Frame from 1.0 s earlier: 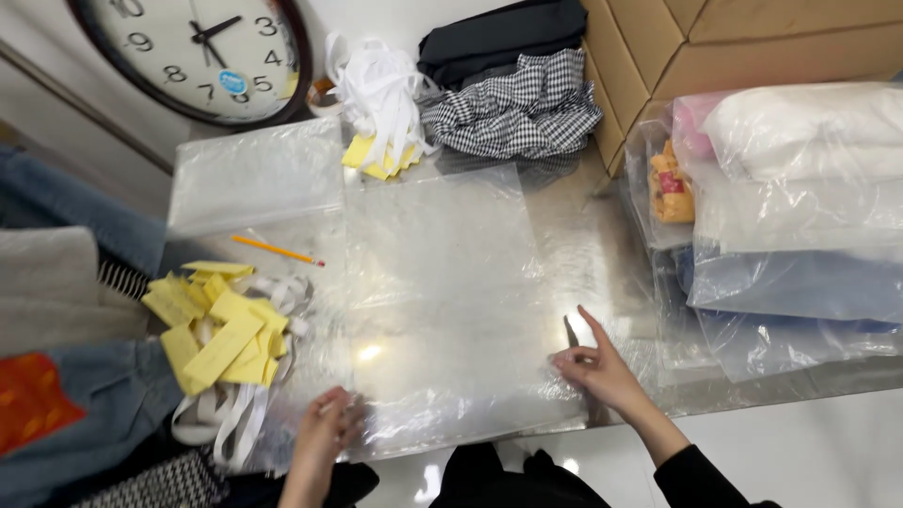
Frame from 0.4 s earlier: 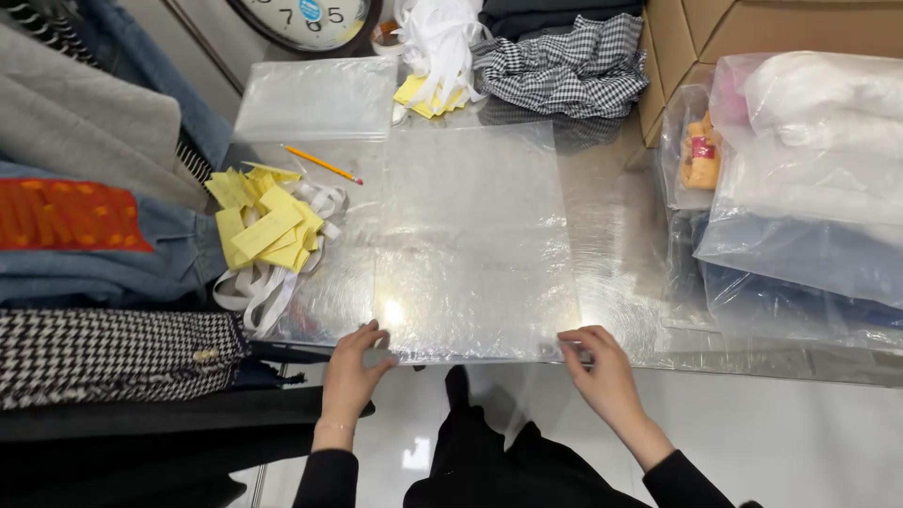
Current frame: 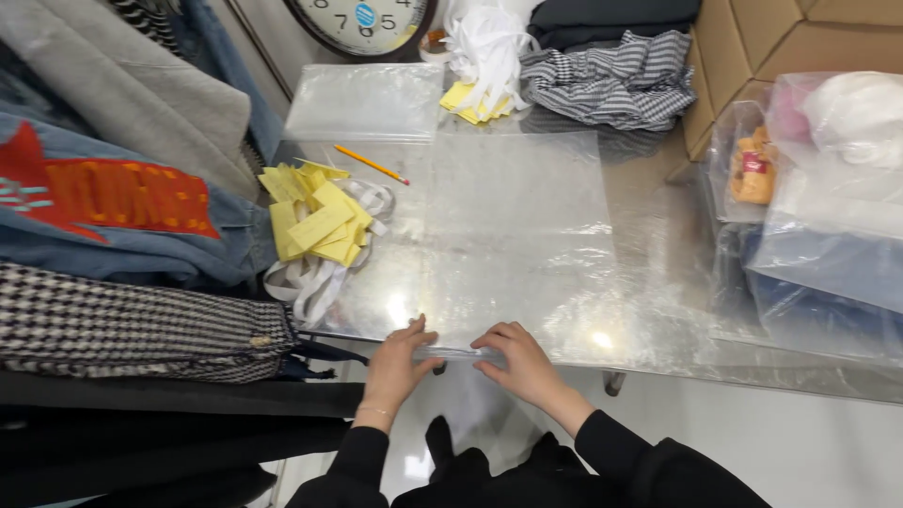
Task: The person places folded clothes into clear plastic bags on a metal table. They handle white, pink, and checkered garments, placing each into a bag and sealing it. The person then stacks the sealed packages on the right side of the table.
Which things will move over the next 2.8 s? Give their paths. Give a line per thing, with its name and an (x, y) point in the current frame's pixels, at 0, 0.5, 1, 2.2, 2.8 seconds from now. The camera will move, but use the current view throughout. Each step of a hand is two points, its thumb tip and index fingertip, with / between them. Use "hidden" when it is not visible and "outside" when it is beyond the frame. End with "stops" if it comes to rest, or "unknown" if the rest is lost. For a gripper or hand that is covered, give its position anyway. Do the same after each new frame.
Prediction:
left hand: (441, 362)/(435, 338) (433, 357)/(426, 354) (452, 369)/(440, 339) (438, 344)/(437, 333) (439, 289)/(420, 265)
right hand: (482, 365)/(475, 351) (487, 357)/(491, 348) (483, 358)/(489, 347) (502, 347)/(501, 338) (646, 332)/(641, 314)

